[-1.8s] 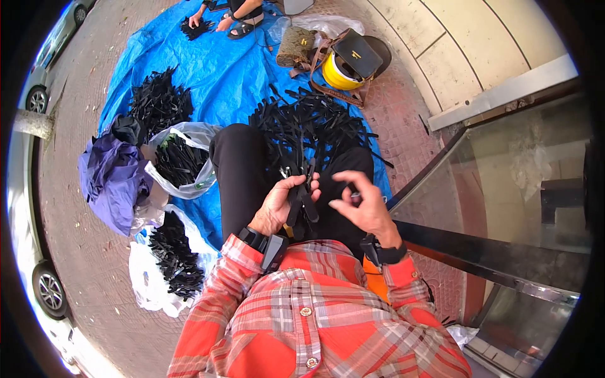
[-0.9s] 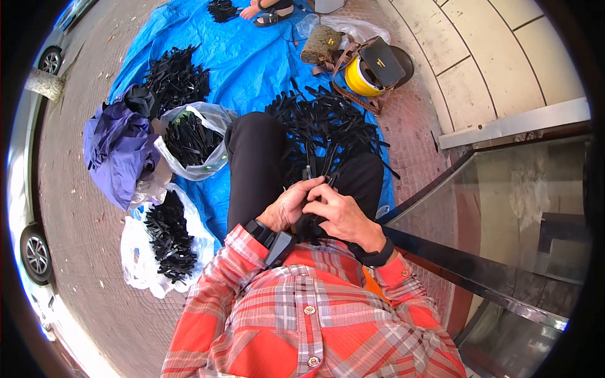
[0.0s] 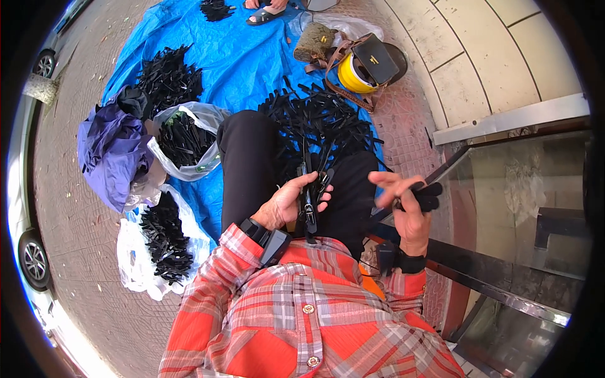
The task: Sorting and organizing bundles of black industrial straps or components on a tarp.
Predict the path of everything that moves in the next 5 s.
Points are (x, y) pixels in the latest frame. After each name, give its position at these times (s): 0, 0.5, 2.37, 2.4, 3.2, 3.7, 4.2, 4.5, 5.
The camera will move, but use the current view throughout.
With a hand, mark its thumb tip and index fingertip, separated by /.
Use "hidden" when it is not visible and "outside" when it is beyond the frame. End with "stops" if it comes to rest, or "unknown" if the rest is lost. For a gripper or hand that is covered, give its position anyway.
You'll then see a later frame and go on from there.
bunch of black straps with metal clips: (310, 201) (310, 197) (310, 198) (309, 199) (309, 195) (306, 197) (304, 200) (305, 202) (299, 217)
stacked bundle of black straps: (419, 198) (336, 188) (333, 212) (331, 216) (316, 225) (351, 215) (359, 166) (357, 165) (318, 189)
left hand: (313, 173)/(326, 181) (319, 186)/(327, 182) (315, 178)/(327, 179) (315, 179)/(327, 180) (310, 174)/(327, 180) (313, 179)/(320, 178) (308, 172)/(323, 179) (319, 189)/(328, 185) (322, 207)/(327, 202)
right hand: (400, 190)/(390, 192) (338, 191)/(331, 174) (332, 212)/(328, 199) (330, 215)/(321, 203) (327, 219)/(316, 212) (339, 220)/(334, 204) (345, 165)/(339, 164) (336, 173)/(344, 158) (332, 189)/(316, 175)

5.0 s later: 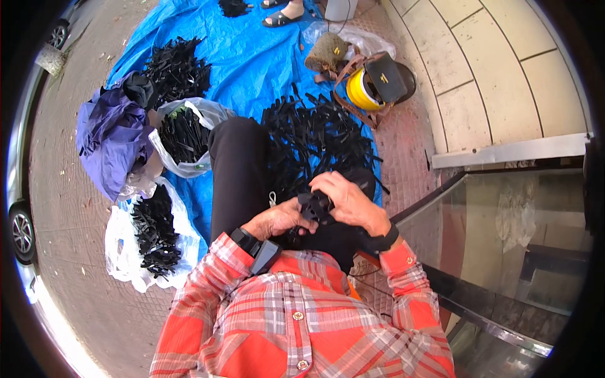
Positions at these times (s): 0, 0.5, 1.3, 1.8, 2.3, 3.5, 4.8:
bunch of black straps with metal clips: (294, 232) (297, 211) (298, 209) (275, 203) (298, 223) (276, 215) (303, 235)
stacked bundle of black straps: (316, 206) (323, 176) (186, 121) hidden hidden hidden hidden
left hand: (318, 224)/(323, 219) (311, 223)/(317, 214) (304, 213)/(304, 199) (282, 193)/(285, 189) (311, 217)/(315, 216) (284, 197)/(289, 201) (315, 227)/(322, 232)
right hand: (330, 207)/(316, 192) (322, 186)/(324, 165) (178, 125)/(189, 123) (260, 146)/(256, 141) (332, 217)/(324, 209) (173, 86)/(181, 72) (338, 211)/(333, 212)

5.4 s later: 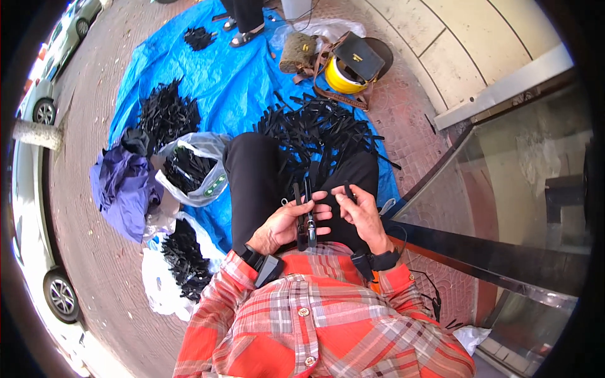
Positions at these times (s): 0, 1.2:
short black strap: (350, 193) (320, 181)
left hand: (311, 202)/(323, 195) (309, 204)/(319, 210)
right hand: (339, 195)/(334, 192) (309, 187)/(316, 189)

